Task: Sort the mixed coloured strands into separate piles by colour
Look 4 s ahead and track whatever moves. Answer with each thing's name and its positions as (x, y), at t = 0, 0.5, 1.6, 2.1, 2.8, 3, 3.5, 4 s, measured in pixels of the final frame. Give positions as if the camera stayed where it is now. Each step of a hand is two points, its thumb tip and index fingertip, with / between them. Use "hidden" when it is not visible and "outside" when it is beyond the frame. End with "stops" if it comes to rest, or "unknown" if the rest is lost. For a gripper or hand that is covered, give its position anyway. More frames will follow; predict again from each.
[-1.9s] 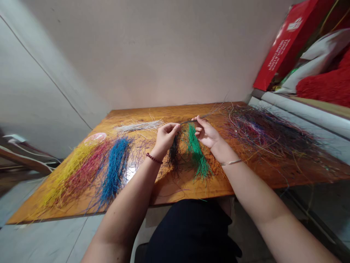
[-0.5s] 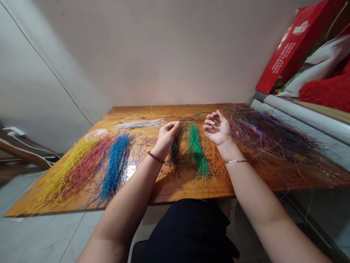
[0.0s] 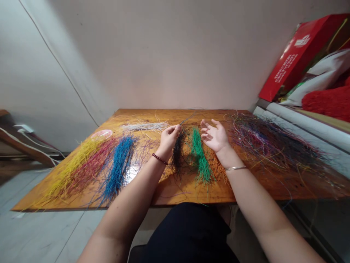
small bundle of grey strands: (186, 120) (196, 128) (198, 128) (196, 124) (198, 126) (197, 122) (183, 100) (149, 141)
left hand: (181, 125)/(182, 130) (190, 134)/(190, 135) (191, 137)/(191, 137) (196, 145)/(197, 145) (194, 135)/(196, 140) (194, 136)/(195, 142) (182, 127)/(181, 133) (150, 158)/(146, 163)
right hand: (211, 120)/(204, 121) (195, 127)/(193, 128) (195, 128)/(195, 129) (204, 122)/(205, 123) (193, 133)/(191, 134) (192, 134)/(192, 135) (201, 123)/(195, 129) (209, 119)/(206, 125)

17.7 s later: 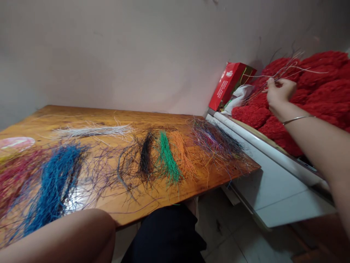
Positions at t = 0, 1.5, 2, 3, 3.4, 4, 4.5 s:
handful of mixed coloured strands: hidden (257, 77) (199, 121) (195, 124) (194, 122) (197, 122) (200, 121)
single white strand: hidden hidden (150, 120) (144, 123) (143, 123) (139, 123) (125, 124)

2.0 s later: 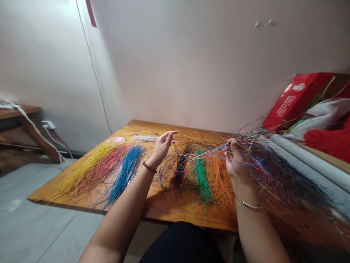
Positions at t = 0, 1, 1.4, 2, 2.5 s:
single white strand: (189, 137) (184, 138) (183, 138) (180, 137) (171, 137)
left hand: (172, 134)/(177, 133) (173, 134)/(173, 139) (172, 133)/(172, 137) (169, 132)/(170, 136) (161, 130)/(163, 134)
right hand: (232, 141)/(230, 143) (230, 141)/(228, 141) (229, 141)/(227, 141) (236, 140)/(235, 141) (239, 140)/(238, 141)

